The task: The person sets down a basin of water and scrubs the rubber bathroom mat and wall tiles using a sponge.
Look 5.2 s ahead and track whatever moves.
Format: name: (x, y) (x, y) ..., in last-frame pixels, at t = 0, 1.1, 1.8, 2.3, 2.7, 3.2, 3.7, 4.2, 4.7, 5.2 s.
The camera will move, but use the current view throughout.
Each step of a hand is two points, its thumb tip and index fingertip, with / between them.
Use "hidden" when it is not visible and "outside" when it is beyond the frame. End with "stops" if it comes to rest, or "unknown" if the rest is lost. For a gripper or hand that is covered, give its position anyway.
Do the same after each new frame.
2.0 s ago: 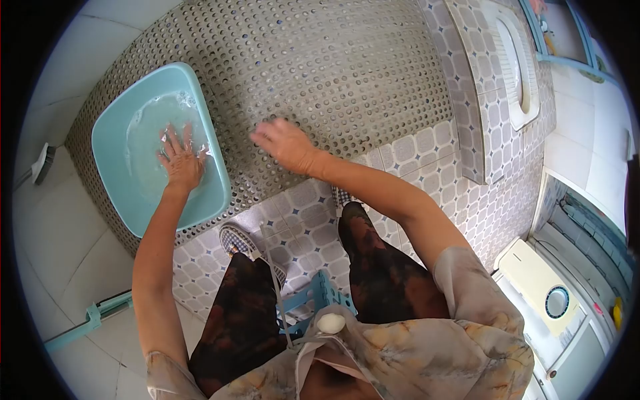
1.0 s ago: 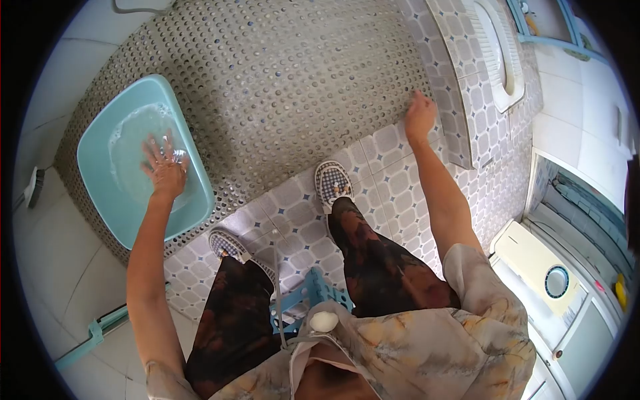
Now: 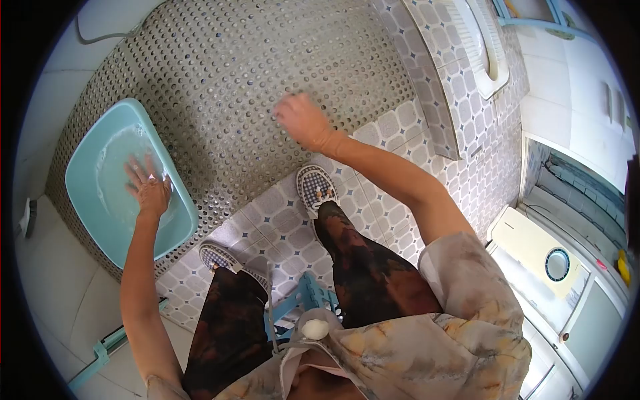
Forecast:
brownish scouring sponge: (284, 106) (368, 115) (342, 134) (379, 104) (389, 104) (315, 117) (329, 66) (330, 54) (325, 50) (170, 11)
right hand: (282, 116)/(277, 113) (363, 117)/(364, 113) (337, 140)/(337, 140) (374, 107)/(374, 105) (385, 107)/(384, 102) (313, 124)/(310, 113) (328, 75)/(337, 53) (331, 48)/(333, 39) (325, 60)/(328, 42) (173, 18)/(163, 12)

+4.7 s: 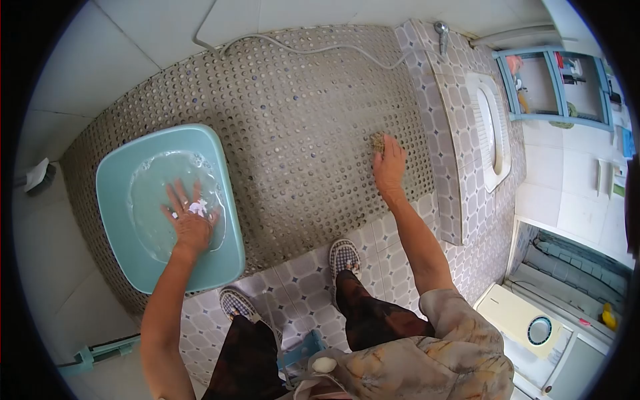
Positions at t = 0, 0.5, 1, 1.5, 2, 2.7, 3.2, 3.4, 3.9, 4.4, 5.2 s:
brownish scouring sponge: (380, 143) (263, 53) (361, 53) (276, 39) (276, 39) (279, 41) (275, 41) stops
small blue plastic stool: (302, 352) (302, 352) (302, 352) (302, 352) (302, 352) (302, 352) (302, 352) (302, 352) (302, 352) (302, 352) (333, 344)
right hand: (378, 151)/(384, 137) (263, 62)/(256, 50) (351, 50)/(354, 52) (275, 47)/(270, 35) stops

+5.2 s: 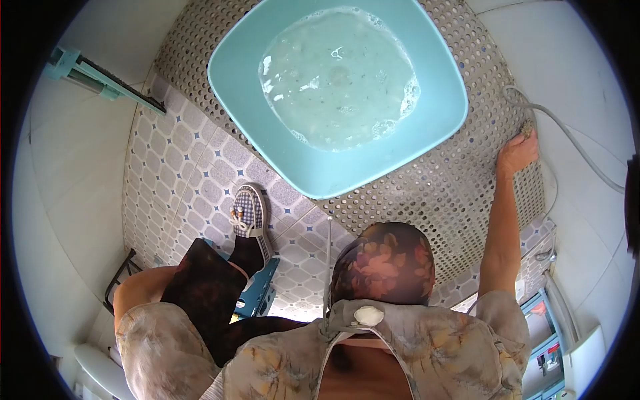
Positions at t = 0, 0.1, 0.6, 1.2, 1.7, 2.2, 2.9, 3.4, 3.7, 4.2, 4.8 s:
brownish scouring sponge: (527, 130) (527, 130) (527, 129) (527, 133) (494, 146) (529, 160) (531, 172) (535, 222) (535, 191) (507, 241) (525, 223)
small blue plastic stool: (254, 288) (255, 290) (244, 297) (249, 289) (249, 289) (249, 289) (249, 289) hidden hidden hidden hidden
left hand: (204, 255)/(199, 257) (204, 255)/(199, 257) (203, 257)/(198, 259) (204, 200)/(207, 194) (364, 105)/(378, 68) (362, 119)/(375, 74) (350, 107)/(382, 78) unknown
right hand: (522, 134)/(532, 129) (521, 134)/(532, 129) (521, 134)/(532, 127) (522, 135)/(532, 130) (491, 155)/(497, 140) (527, 156)/(529, 152) (527, 169)/(527, 167) (531, 220)/(531, 219) (529, 196)/(537, 189) (498, 243)/(510, 241) (517, 217)/(527, 217)

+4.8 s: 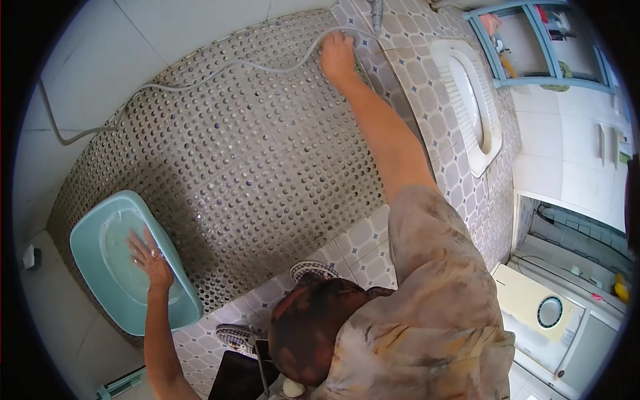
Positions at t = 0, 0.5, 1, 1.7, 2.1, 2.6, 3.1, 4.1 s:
brownish scouring sponge: (333, 40) (397, 194) (417, 197) (417, 249) (413, 217) (418, 233) (356, 197) (335, 211)
right hand: (323, 52)/(325, 37) (399, 201)/(398, 186) (418, 202)/(413, 193) (422, 255)/(417, 250) (408, 219)/(415, 211) (414, 237)/(418, 227) (366, 202)/(359, 192) (341, 220)/(333, 210)

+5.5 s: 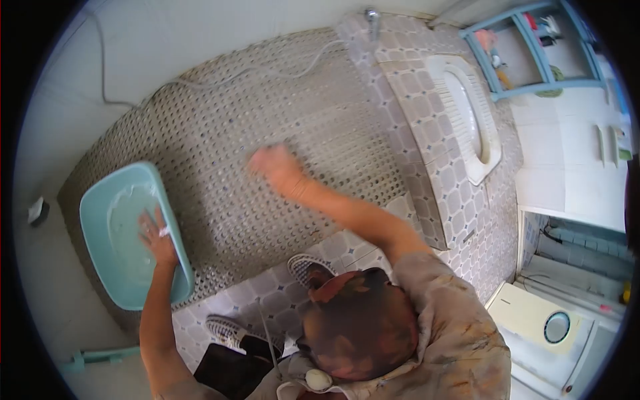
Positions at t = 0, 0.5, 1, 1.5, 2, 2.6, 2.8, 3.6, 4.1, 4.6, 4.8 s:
light blue plastic basin: (134, 237) (134, 237) (134, 237) (134, 237) (142, 234) (149, 229) stops
brownish scouring sponge: (259, 162) (228, 168) (302, 105) (127, 230) (129, 227) (85, 235) (82, 276) (108, 305) (83, 266) (88, 282) (113, 320)
left hand: (170, 227)/(155, 206) (169, 225)/(157, 204) (176, 234)/(167, 212) (131, 301)/(126, 283) (121, 298)/(110, 283) (132, 311)/(126, 305) (130, 288)/(119, 286) (125, 263)/(116, 266) stops
right hand: (265, 167)/(256, 162) (240, 179)/(228, 171) (300, 113)/(301, 101) (137, 224)/(122, 226) (145, 243)/(131, 232) (81, 243)/(87, 228) (81, 277)/(78, 271) (110, 301)/(109, 306) (88, 266)/(86, 268) (92, 281)/(91, 286) (116, 319)/(116, 322)

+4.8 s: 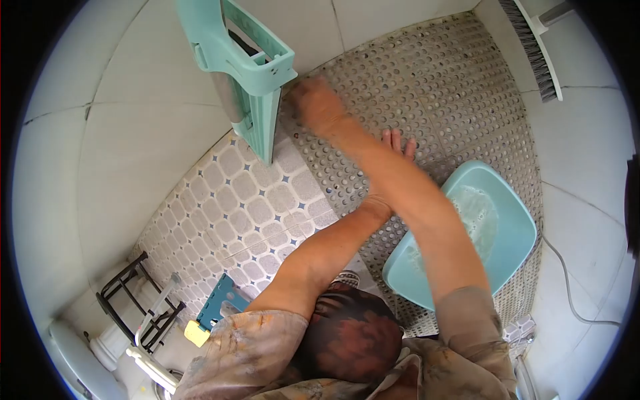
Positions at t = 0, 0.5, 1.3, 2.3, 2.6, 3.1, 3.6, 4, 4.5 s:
brownish scouring sponge: (299, 94) (297, 96) (346, 68) (500, 86) (480, 71) (444, 54) (461, 61) (516, 108) (491, 106)
right hand: (305, 104)/(297, 99) (297, 104)/(294, 102) (355, 81)/(342, 75) (498, 90)/(494, 79) (484, 82)/(477, 70) (452, 65)/(446, 57) (461, 70)/(458, 64) (516, 111)/(514, 105) (490, 115)/(488, 106)

